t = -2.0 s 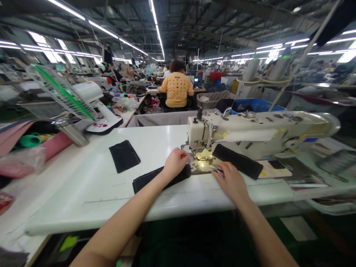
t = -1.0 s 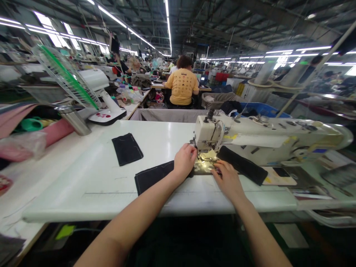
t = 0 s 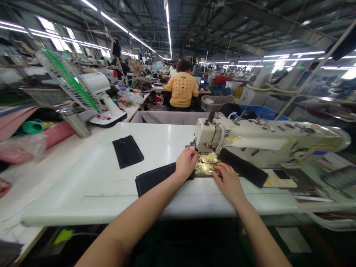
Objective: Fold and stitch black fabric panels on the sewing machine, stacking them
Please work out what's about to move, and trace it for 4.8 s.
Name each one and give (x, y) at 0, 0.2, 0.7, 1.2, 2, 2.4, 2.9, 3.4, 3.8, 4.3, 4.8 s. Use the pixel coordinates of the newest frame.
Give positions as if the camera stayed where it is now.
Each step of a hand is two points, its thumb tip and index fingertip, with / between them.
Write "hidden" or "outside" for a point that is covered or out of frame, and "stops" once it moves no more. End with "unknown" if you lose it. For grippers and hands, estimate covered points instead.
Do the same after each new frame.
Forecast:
pink thread snips: (219, 174) (219, 174) (219, 174) (219, 174) (219, 174) (219, 174) (219, 174) (219, 174) (219, 174) (233, 174) (232, 183)
left hand: (195, 154)/(197, 158) (196, 154)/(198, 158) (195, 156)/(198, 158) (195, 154)/(196, 158) (197, 155)/(199, 159) (197, 155)/(199, 158) (197, 155)/(199, 158) (218, 188)/(218, 190) (233, 228)/(230, 236) (232, 203)/(223, 208) (224, 186)/(219, 189)
right hand: (213, 172)/(214, 169) (215, 166)/(214, 166) (205, 160)/(204, 161) (206, 160)/(205, 163) (205, 160)/(205, 161) (201, 156)/(205, 160) (204, 159)/(206, 162) (223, 186)/(227, 195) (220, 175)/(217, 171) (232, 176)/(229, 175) (219, 179)/(219, 185)

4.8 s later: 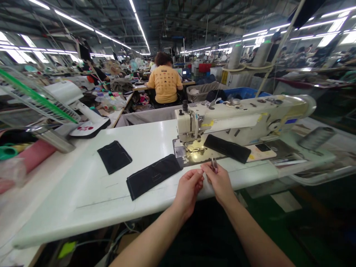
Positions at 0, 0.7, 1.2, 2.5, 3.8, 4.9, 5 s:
pink thread snips: (214, 165) (204, 174) hidden (220, 162) stops
thin dark sewing thread: hidden hidden hidden hidden hidden (196, 143) (205, 146)
left hand: (205, 170)/(204, 173) (202, 166)/(199, 170) (201, 168)/(200, 173) (182, 148)/(183, 153) (182, 148)/(183, 152) (177, 148)/(183, 149) (177, 148)/(182, 148)
right hand: (201, 164)/(204, 170) (200, 164)/(199, 168) (207, 158)/(208, 162) (191, 148)/(191, 149) (191, 148)/(191, 149) (209, 138)/(211, 141) (223, 140)/(226, 142)

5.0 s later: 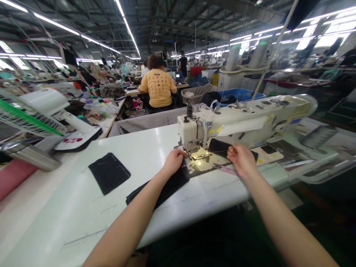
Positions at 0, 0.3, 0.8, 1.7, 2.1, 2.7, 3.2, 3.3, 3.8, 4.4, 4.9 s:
long black fabric panel: (158, 188) (158, 188) (158, 188) (174, 177) (170, 177) (177, 157) stops
thin dark sewing thread: (211, 153) (223, 154) (236, 158) hidden hidden hidden hidden hidden hidden hidden hidden
left hand: (180, 156)/(186, 156) (178, 170)/(182, 167) (178, 187)/(177, 173) (194, 177)/(194, 166) (185, 177)/(190, 166) (187, 166)/(191, 161) stops
right hand: (231, 145)/(233, 147) (245, 149)/(247, 148) (253, 149)/(258, 146) (197, 174)/(194, 171) (196, 179)/(194, 177) (201, 173)/(197, 173) stops

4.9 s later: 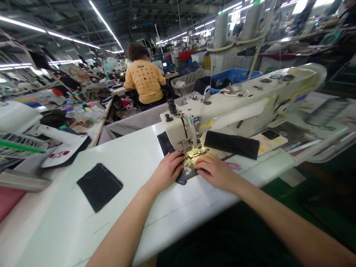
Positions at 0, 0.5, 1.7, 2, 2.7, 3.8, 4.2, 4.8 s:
long black fabric panel: (171, 156) (170, 156) (169, 156) (168, 156) (176, 194) (169, 180) stops
left hand: (182, 165)/(186, 160) (182, 166)/(186, 159) (182, 165)/(184, 155) (182, 165)/(184, 154) (190, 179)/(191, 166) (183, 172)/(188, 162) (183, 172)/(188, 162) (189, 182)/(194, 172)
right hand: (198, 171)/(195, 170) (198, 171)/(195, 170) (198, 170)/(195, 170) (197, 171)/(195, 170) (198, 170)/(194, 169) (194, 171)/(189, 167) (194, 171)/(189, 167) (201, 169)/(193, 169)

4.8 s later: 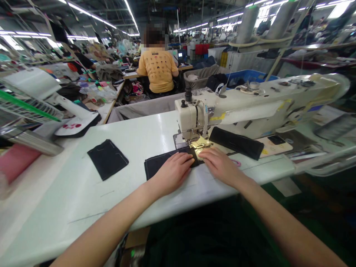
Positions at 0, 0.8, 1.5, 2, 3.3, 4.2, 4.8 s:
long black fabric panel: (171, 164) (170, 163) (168, 153) (168, 152) (166, 151) (165, 149) (165, 162)
left hand: (190, 168)/(195, 161) (190, 175)/(195, 169) (186, 156)/(191, 152) (186, 156)/(190, 151) (185, 156)/(190, 150) (183, 157)/(177, 144) (174, 169)/(172, 167)
right hand: (203, 160)/(196, 158) (200, 168)/(194, 166) (197, 155)/(192, 153) (198, 158)/(193, 154) (199, 159)/(193, 155) (199, 158)/(193, 155) (199, 161)/(195, 158)

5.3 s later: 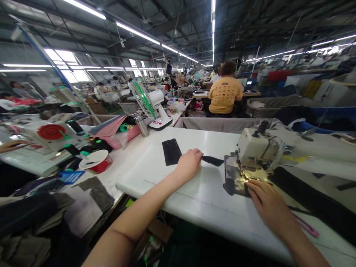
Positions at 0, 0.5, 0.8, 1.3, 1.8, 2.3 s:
long black fabric panel: (203, 159) (196, 174) (196, 179) (191, 184) (185, 181) (167, 131)
pink thread snips: (304, 225) (271, 208) (254, 200) (230, 187) (237, 185) (245, 193)
left hand: (201, 159)/(203, 158) (194, 180)/(201, 178) (195, 186)/(205, 181) (192, 190)/(201, 185) (183, 186)/(192, 178) (163, 133)/(170, 132)
right hand: (250, 191)/(246, 185) (271, 191)/(269, 189) (285, 201)/(281, 205) (230, 186)/(228, 179) (237, 186)/(237, 181) (242, 196)/(242, 186)

